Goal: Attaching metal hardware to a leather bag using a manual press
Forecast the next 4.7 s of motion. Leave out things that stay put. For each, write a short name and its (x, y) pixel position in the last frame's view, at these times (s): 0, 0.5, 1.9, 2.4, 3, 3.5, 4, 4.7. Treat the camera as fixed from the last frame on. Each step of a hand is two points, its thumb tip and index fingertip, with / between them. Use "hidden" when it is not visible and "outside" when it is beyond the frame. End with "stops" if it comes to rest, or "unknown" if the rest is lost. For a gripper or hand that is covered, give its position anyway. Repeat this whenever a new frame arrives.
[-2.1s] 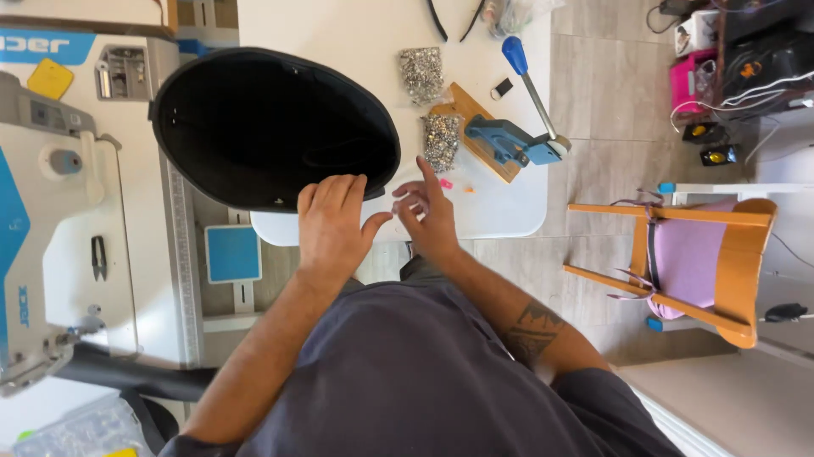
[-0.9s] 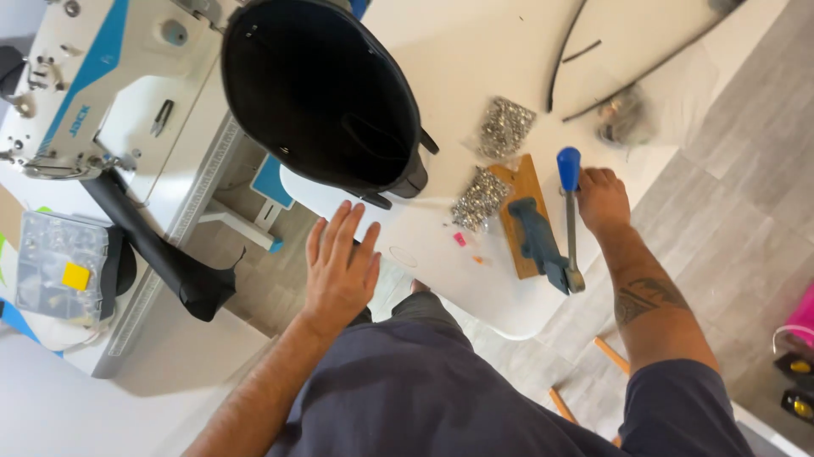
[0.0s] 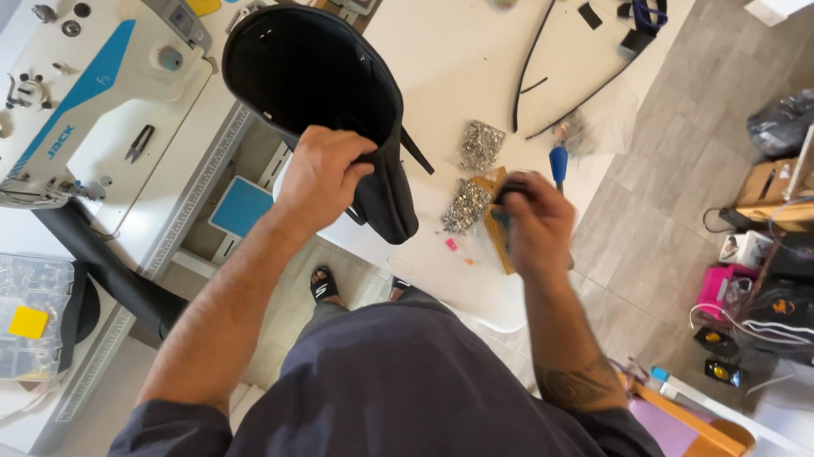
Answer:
black leather bag: (333, 108) (329, 148) (317, 165) (291, 253) outside outside outside (577, 355)
metal D-ring with black leather tab: (511, 192) (362, 172) (327, 174) (300, 216) outside outside (567, 406) (540, 309)
left hand: (378, 162)/(372, 151) (355, 181)/(356, 170) (324, 184)/(322, 171) (293, 228)/(296, 214) outside outside (569, 422)/(567, 407) (540, 319)/(534, 313)
right hand: (517, 189)/(523, 178) (358, 187)/(375, 179) (354, 169)/(362, 145) (292, 257)/(298, 194) outside outside (573, 422)/(565, 396) (546, 320)/(539, 306)

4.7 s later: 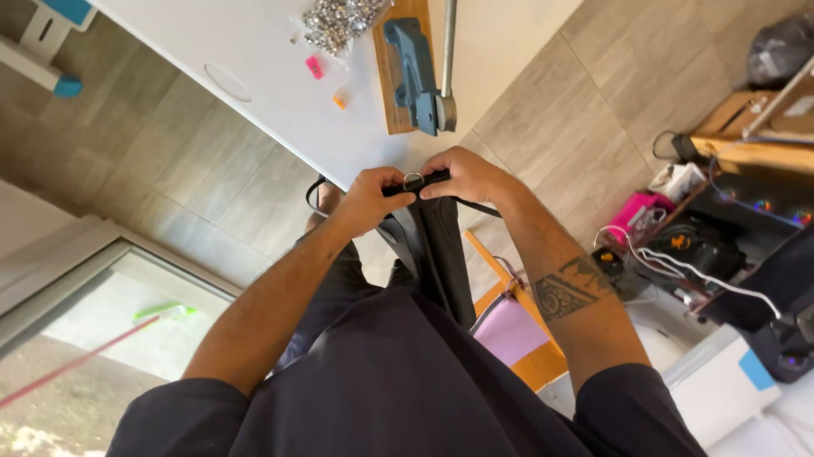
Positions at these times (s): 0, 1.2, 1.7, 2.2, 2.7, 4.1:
black leather bag: (432, 248) (425, 230) (426, 228) (420, 220) (417, 214) (405, 219)
metal D-ring with black leather tab: (413, 183) (417, 160) (418, 155) (415, 132) (411, 109) (424, 108)
blue manual lever press: (417, 76) (417, 76) (417, 76) (417, 76) (417, 76) (399, 78)
left hand: (410, 196)/(407, 188) (414, 172)/(405, 177) (415, 168)/(407, 170) (412, 145)/(397, 148) (412, 123)/(406, 118) (413, 120)/(409, 120)
right hand: (415, 199)/(417, 179) (421, 176)/(426, 164) (422, 170)/(424, 157) (422, 149)/(421, 121) (417, 129)/(422, 109) outside

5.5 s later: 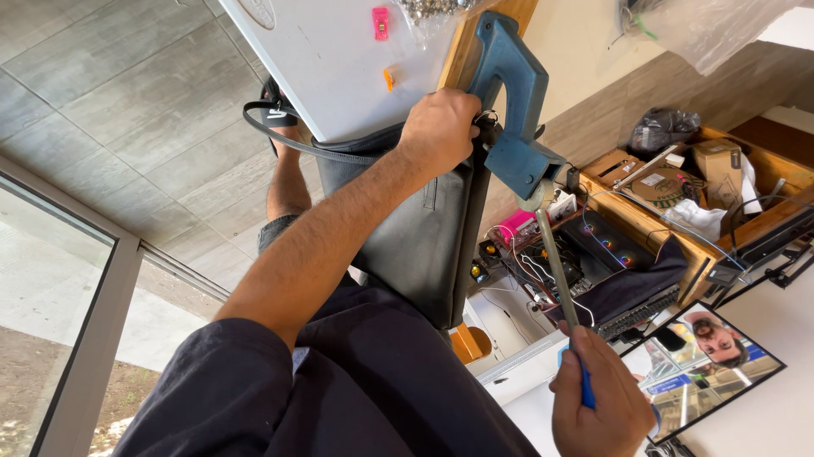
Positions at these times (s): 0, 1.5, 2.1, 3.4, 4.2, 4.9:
left hand: (467, 132)/(461, 129) (467, 129)/(466, 124) (465, 129)/(462, 124) (471, 136)/(459, 123) (473, 135)/(465, 115) (467, 134)/(463, 113)
right hand: (574, 347)/(574, 331) (542, 340)/(545, 331) (534, 337)/(544, 308) (557, 344)/(557, 318) (527, 331)/(533, 313) (528, 332)/(533, 315)

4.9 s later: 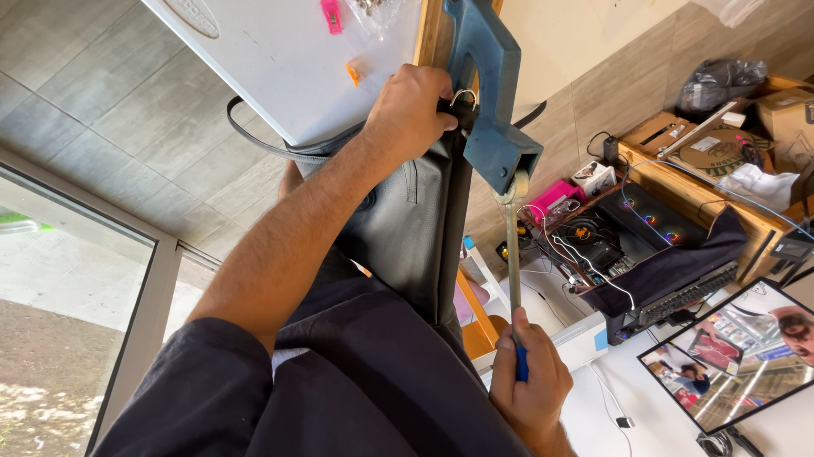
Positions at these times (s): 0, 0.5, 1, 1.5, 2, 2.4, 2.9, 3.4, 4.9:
blue manual lever press: (496, 96) (493, 97) (484, 104) (493, 110) (488, 105) (495, 91) (495, 92) (489, 106) (481, 106)
left hand: (451, 124)/(447, 101) (447, 116)/(447, 93) outside outside outside (460, 72)/(454, 60) (453, 113)/(442, 99) (459, 113)/(451, 98) (468, 115)/(454, 109)
right hand: (511, 336)/(516, 319) (505, 338)/(520, 303) (499, 335)/(510, 301) (506, 329)/(516, 305) (491, 311)/(503, 288) (487, 312)/(502, 286) (487, 318)/(503, 283) (558, 355)/(565, 292) (558, 356)/(557, 298)

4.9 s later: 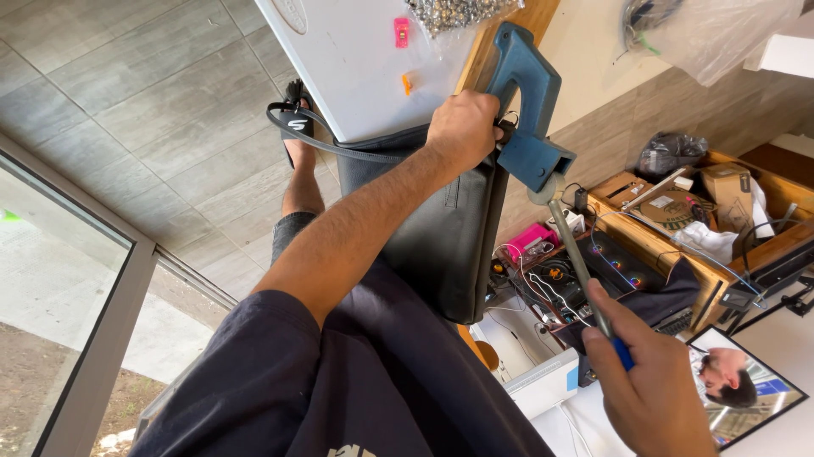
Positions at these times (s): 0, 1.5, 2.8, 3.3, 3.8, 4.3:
black leather bag: (435, 228) (432, 227) (433, 221) (433, 222) (436, 211) (436, 211)
left hand: (497, 132)/(484, 126) (490, 128)/(482, 123) (487, 128)/(481, 110) (487, 123)/(484, 110) (536, 20)/(517, 32) outside
right hand: (595, 332)/(589, 284) (525, 320)/(536, 286) (533, 318)/(542, 284) stops

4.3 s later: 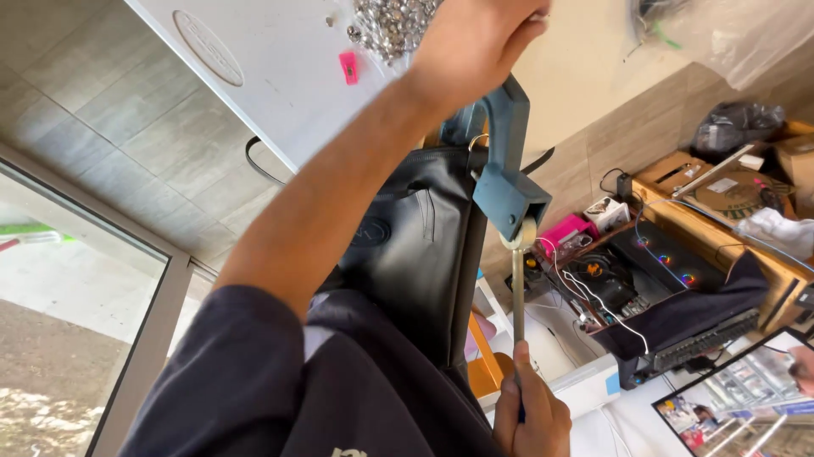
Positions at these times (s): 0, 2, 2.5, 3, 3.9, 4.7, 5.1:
metal D-ring with black leather tab: (478, 149) (478, 149) (478, 149) (478, 149) (466, 130) hidden hidden
blue manual lever press: (506, 150) (494, 140) (485, 138) (478, 117) (495, 130) (501, 141) (501, 141)
right hand: (511, 374)/(521, 342) (506, 362)/(512, 336) (497, 354)/(502, 331) (493, 353)/(502, 324) (501, 368)/(510, 324) (641, 268)/(619, 220) (520, 319)/(509, 300)

